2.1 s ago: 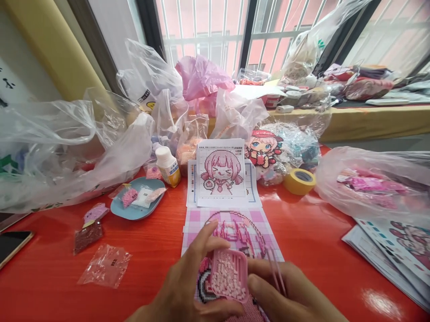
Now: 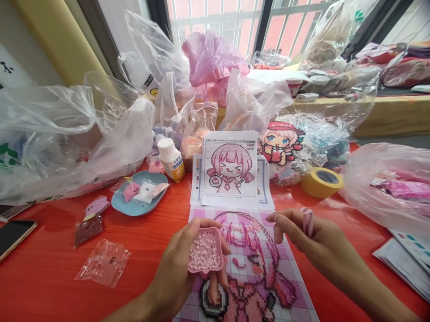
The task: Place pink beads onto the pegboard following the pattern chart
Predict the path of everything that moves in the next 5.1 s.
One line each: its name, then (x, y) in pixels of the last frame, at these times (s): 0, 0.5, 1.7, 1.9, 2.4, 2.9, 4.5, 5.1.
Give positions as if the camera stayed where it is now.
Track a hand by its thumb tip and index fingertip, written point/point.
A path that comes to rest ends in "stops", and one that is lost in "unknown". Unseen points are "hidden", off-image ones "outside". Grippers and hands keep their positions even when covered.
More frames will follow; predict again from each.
small pink bead tray: (205, 250) (203, 246) (213, 259) (225, 272) (229, 280) (230, 285) hidden (219, 264)
pink tweezers: (308, 223) (316, 224) (293, 238) (270, 253) (262, 262) (254, 269) (250, 269) (282, 246)
left hand: (204, 219)/(223, 230) (200, 221)/(215, 229) (203, 227)/(225, 235) (210, 237)/(234, 246) (218, 245)/(240, 253) (219, 245)/(240, 259) unknown
right hand: (273, 217)/(278, 243) (280, 218)/(290, 245) (277, 239)/(271, 233) (276, 255)/(271, 253) (266, 262)/(259, 262) (261, 266)/(258, 268) (263, 266)/(258, 266) (290, 251)/(288, 253)

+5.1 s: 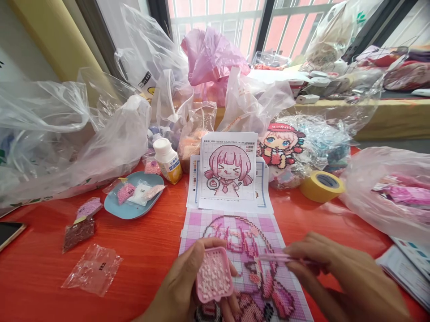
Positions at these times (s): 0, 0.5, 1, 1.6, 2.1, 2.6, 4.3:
small pink bead tray: (214, 275) (196, 256) (210, 258) (215, 272) (217, 271) (222, 269) hidden
pink tweezers: (282, 259) (279, 250) (280, 251) (275, 255) (275, 255) (276, 254) (274, 262)
left hand: (202, 240)/(228, 248) (194, 224)/(207, 231) (206, 235)/(220, 236) (233, 289)/(226, 245) (240, 300)/(224, 248) (221, 265)/(228, 246) unknown
right hand: (290, 265)/(288, 265) (279, 251)/(276, 250) (280, 252)/(279, 252) (276, 258)/(276, 257) (276, 258)/(275, 256) (281, 255)/(276, 253) (288, 263)/(280, 260)

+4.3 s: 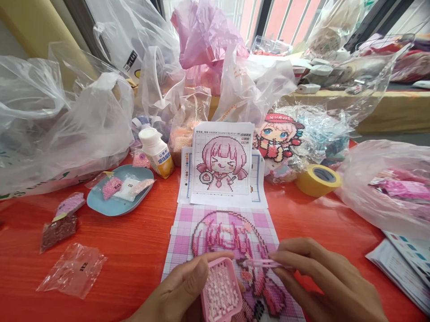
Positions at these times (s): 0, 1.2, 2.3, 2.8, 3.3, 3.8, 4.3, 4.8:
small pink bead tray: hidden (208, 279) (224, 294) (230, 302) (227, 295) (207, 278) stops
pink tweezers: (266, 263) (266, 254) (267, 272) (259, 279) (267, 270) (271, 251) (268, 253) (267, 253)
right hand: (281, 264)/(272, 261) (269, 257)/(267, 253) (280, 271)/(271, 264) (270, 275)/(259, 270) (281, 270)/(269, 265) (276, 252)/(269, 249) (268, 254)/(267, 254) (267, 255)/(267, 255)

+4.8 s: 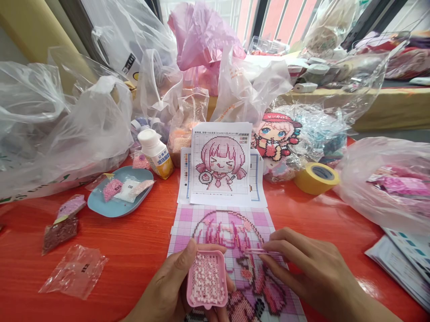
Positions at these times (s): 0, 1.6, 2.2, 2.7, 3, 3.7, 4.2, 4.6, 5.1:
small pink bead tray: (207, 279) (223, 298) (210, 287) (211, 291) (211, 291) (225, 294) (226, 295) (224, 291) (212, 284)
pink tweezers: (267, 251) (265, 274) (266, 254) (265, 253) (266, 253) (259, 276) (253, 277) (264, 264) (268, 257)
left hand: (200, 243)/(221, 252) (210, 259)/(233, 263) (202, 248)/(223, 262) (203, 249)/(224, 264) (203, 249)/(224, 263) (214, 262)/(234, 258) (214, 267)/(236, 263) (211, 259)/(232, 259) (207, 251)/(224, 254)
right hand: (267, 254)/(267, 253) (278, 272)/(269, 269) (271, 256)/(268, 253) (269, 256)/(267, 252) (269, 256)/(266, 252) (279, 275)/(263, 270) (270, 278)/(256, 271) (281, 266)/(269, 261) (274, 257)/(271, 253)

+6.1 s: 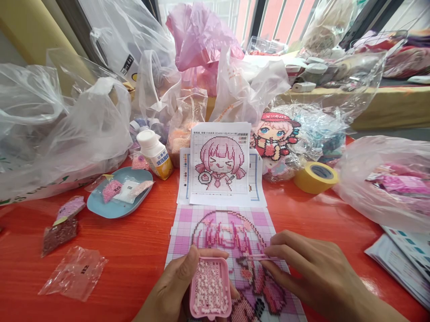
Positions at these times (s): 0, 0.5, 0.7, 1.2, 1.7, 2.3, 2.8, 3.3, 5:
small pink bead tray: (210, 287) (223, 292) (227, 298) (228, 298) (217, 291) (204, 283) (205, 285) (205, 286) hidden
pink tweezers: (265, 258) (266, 264) (259, 281) (256, 283) (259, 280) (265, 259) (264, 259) (265, 260) (260, 287)
left hand: (203, 250)/(223, 258) (210, 261)/(231, 259) (216, 272)/(235, 265) (214, 273)/(238, 266) unknown
right hand: (267, 258)/(269, 256) (275, 265)/(268, 260) (279, 274)/(263, 273) (273, 283)/(257, 279) (279, 277)/(263, 274) (270, 261)/(269, 258) (268, 261)/(269, 262) (270, 261)/(271, 261) (279, 284)/(264, 280)

